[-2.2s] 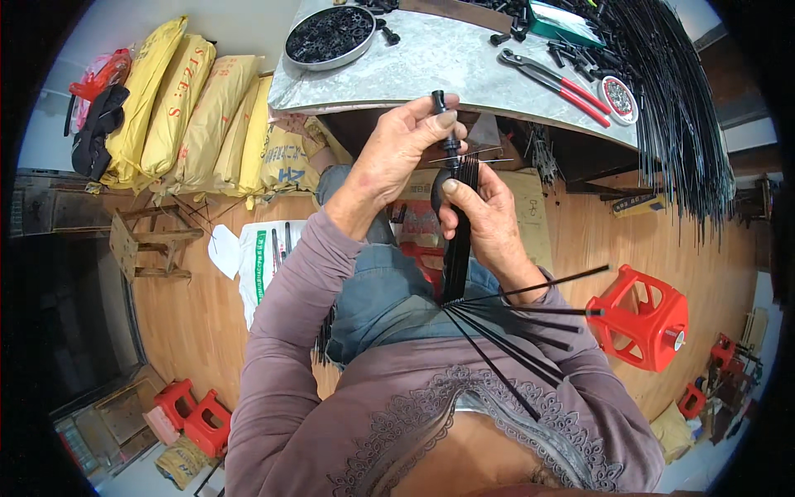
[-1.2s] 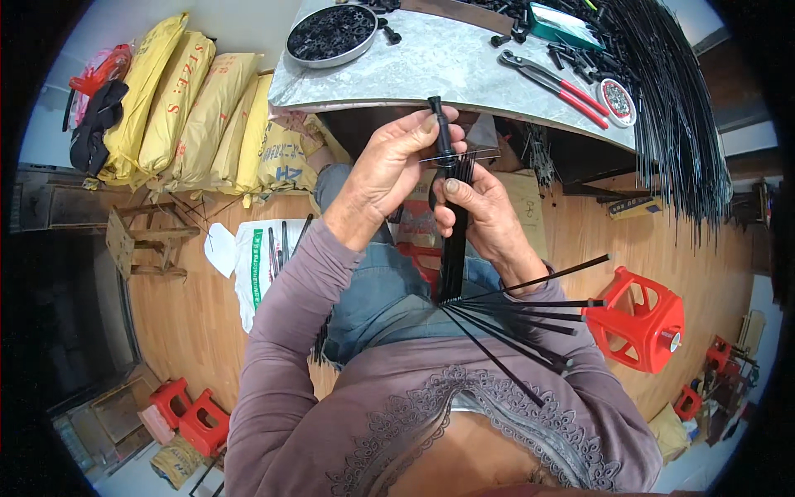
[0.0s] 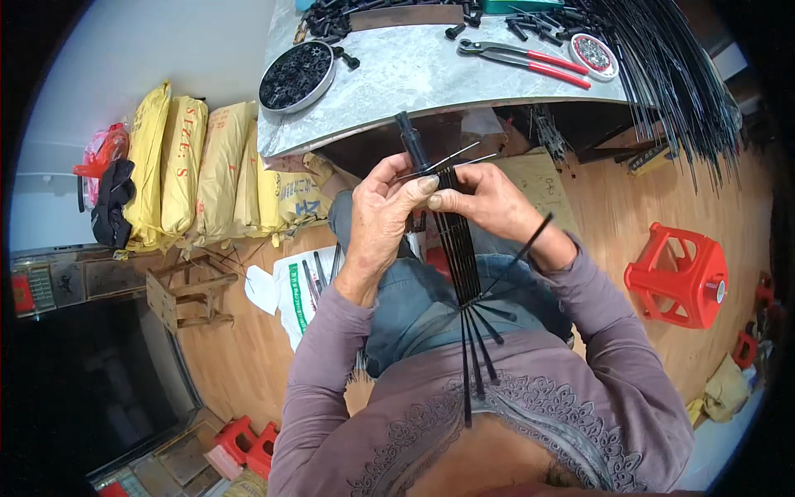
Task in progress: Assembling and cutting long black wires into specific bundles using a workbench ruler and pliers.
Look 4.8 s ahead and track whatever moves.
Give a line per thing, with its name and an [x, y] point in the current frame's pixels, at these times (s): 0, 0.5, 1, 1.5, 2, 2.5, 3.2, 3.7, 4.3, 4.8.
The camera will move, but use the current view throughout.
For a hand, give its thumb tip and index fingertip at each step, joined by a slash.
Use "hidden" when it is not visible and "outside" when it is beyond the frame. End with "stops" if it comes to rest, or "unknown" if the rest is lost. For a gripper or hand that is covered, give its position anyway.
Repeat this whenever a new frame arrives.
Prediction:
bundle of black umbrella ribs with plastic runner: [448, 226] [448, 224] [456, 218] [434, 207] [419, 214] [419, 216] [422, 220] [427, 223] stops
left hand: [429, 180]/[423, 159] [430, 183]/[432, 158] [418, 175]/[410, 135] [428, 159]/[413, 140] [415, 169]/[404, 150] [408, 178]/[398, 156] [407, 181]/[398, 157] [413, 188]/[398, 162] [406, 187]/[399, 162] [416, 186]/[405, 163]
right hand: [432, 197]/[433, 193] [440, 201]/[428, 206] [444, 191]/[432, 184] [425, 174]/[421, 155] [421, 195]/[436, 189] [414, 192]/[425, 202] [412, 198]/[441, 209] [419, 195]/[445, 210] [417, 195]/[429, 211] [422, 198]/[441, 216]

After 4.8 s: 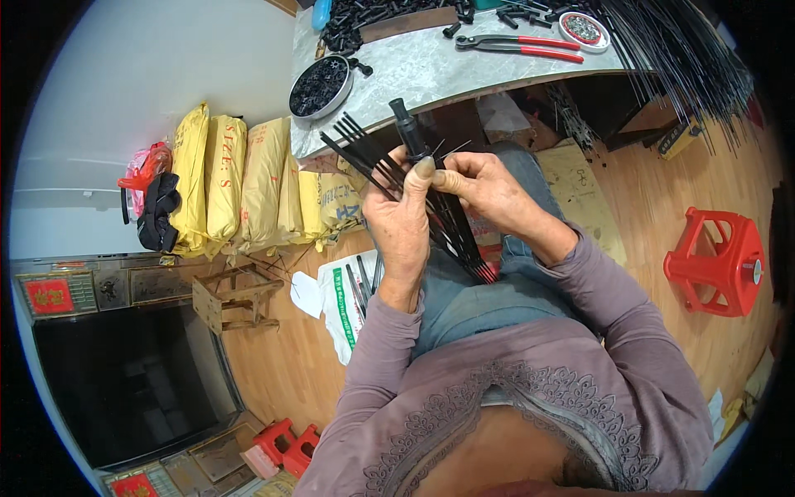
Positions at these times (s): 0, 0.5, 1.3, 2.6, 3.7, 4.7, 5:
left hand: [420, 164]/[411, 148] [421, 166]/[419, 153] [424, 166]/[411, 149] [414, 172]/[408, 155] [420, 172]/[413, 152] [406, 169]/[402, 145] [400, 164]/[408, 146]
right hand: [428, 175]/[450, 193] [432, 174]/[454, 191] [431, 177]/[451, 191] [430, 178]/[452, 195] [430, 181]/[446, 195] [422, 189]/[453, 195] [420, 191]/[451, 199]

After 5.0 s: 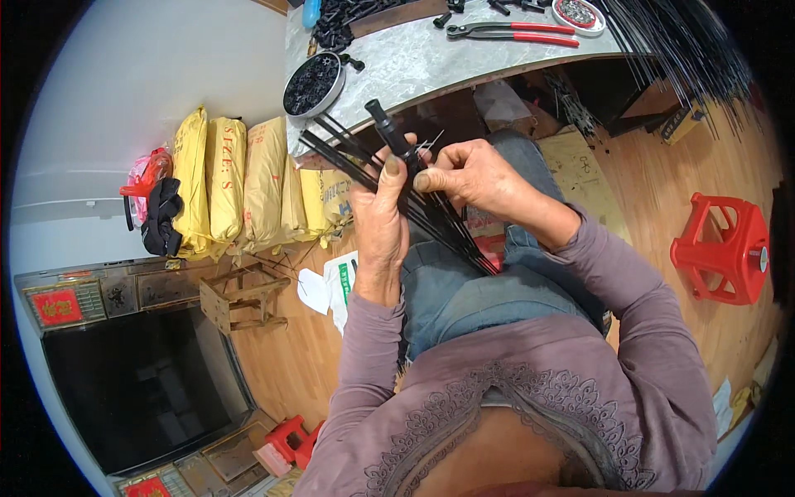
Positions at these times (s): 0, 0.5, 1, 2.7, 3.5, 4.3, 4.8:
bundle of black umbrella ribs with plastic runner: [425, 196] [427, 192] [426, 192] [424, 181] [411, 184] [420, 179] [420, 183]
red-handled pliers: [512, 32] [512, 32] [512, 32] [512, 32] [507, 91] [482, 202] [489, 219]
left hand: [392, 158]/[401, 139] [397, 152]/[416, 137] [392, 148]/[424, 139] [399, 137]/[419, 127] [374, 143]/[410, 140] [402, 130]/[421, 134] [395, 133]/[415, 131]
right hand: [416, 184]/[448, 190] [420, 173]/[443, 176] [415, 174]/[409, 141] [437, 131]/[442, 147] [514, 99]/[520, 117] [488, 227]/[490, 217] [494, 232]/[487, 223]

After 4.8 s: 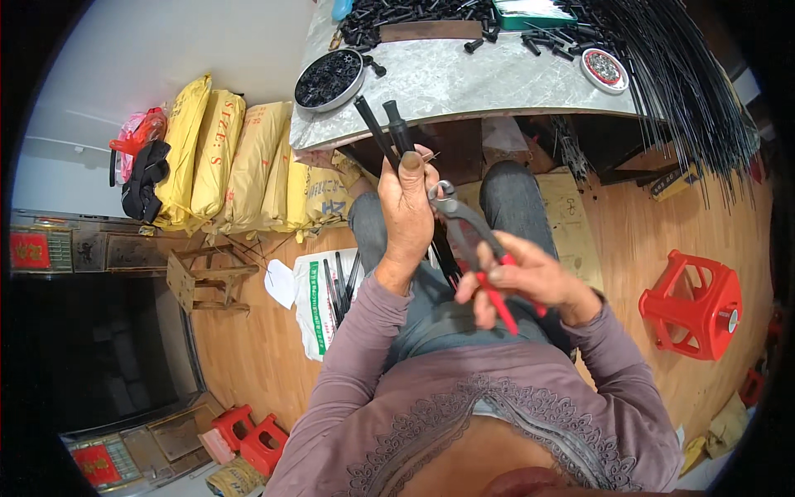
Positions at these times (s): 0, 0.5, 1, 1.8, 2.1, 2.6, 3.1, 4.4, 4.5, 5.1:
bundle of black umbrella ribs with plastic runner: [422, 204] [435, 205] [426, 201] [438, 205] [441, 210] [427, 212] [420, 211] [439, 204] [437, 205] [425, 204]
red-handled pliers: [484, 252] [472, 146] [509, 180] [525, 196] [523, 239] [518, 232] [509, 219] [523, 203] [521, 202] [516, 163]
left hand: [410, 150]/[426, 151] [417, 155]/[440, 154] [409, 153]/[432, 160] [424, 163]/[447, 173] [421, 178]/[453, 181] [423, 181]/[447, 185] [398, 175]/[441, 183] [417, 152]/[462, 174] [417, 151]/[461, 172] [416, 162]/[437, 170]
right hand: [486, 265]/[479, 254] [448, 177]/[468, 161] [533, 205]/[523, 180] [534, 245]/[526, 223] [531, 278]/[529, 267] [539, 280]/[539, 252] [537, 269]/[532, 241] [543, 235]/[557, 222] [545, 228]/[551, 206] [567, 178]/[550, 144]

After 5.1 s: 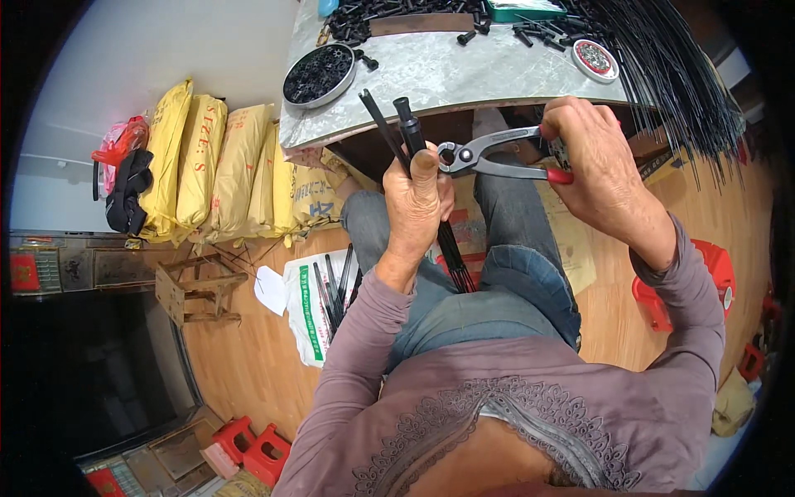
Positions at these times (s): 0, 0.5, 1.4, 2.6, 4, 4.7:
red-handled pliers: [522, 153] [524, 173] [508, 189] [517, 207] [530, 219] [519, 210]
left hand: [423, 154]/[439, 163] [439, 145]/[439, 153] [422, 139]/[446, 152] [400, 152]/[442, 153] [441, 166]/[463, 166] [419, 154]/[466, 171]
right hand: [569, 167]/[555, 133] [547, 193]/[551, 167] [546, 227]/[533, 189] [549, 245]/[546, 247] [557, 236]/[560, 255] [533, 237]/[515, 239]

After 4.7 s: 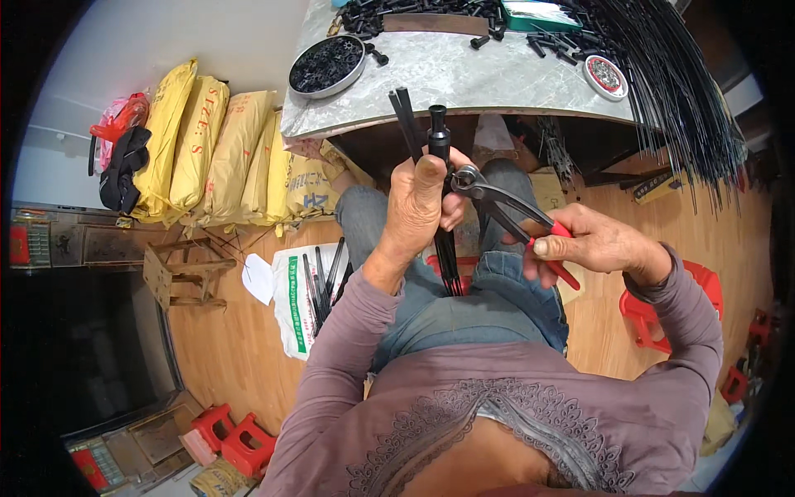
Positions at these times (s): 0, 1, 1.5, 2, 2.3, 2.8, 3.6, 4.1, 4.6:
bundle of black umbrella ribs with plastic runner: [440, 201] [431, 189] [442, 183] [439, 189] [421, 198] [393, 206] [420, 204] [415, 202] [409, 204]
red-handled pliers: [519, 220] [568, 127] [580, 56] [595, 43] [605, 53] [446, 128] [450, 116] [469, 109] [464, 120]
left hand: [427, 156]/[470, 176] [406, 130]/[446, 149] [424, 125]/[461, 147] [424, 130]/[460, 146] [402, 136]/[440, 147] [360, 160]/[402, 153] [396, 154]/[432, 172] [389, 152]/[430, 162] [379, 153]/[428, 141]
right hand: [532, 248]/[513, 248] [584, 135]/[582, 124] [595, 68]/[599, 69] [599, 60]/[611, 60] [578, 47]/[580, 68] [411, 135]/[410, 161] [430, 122]/[428, 127] [426, 118]/[425, 125] [436, 125]/[431, 144]

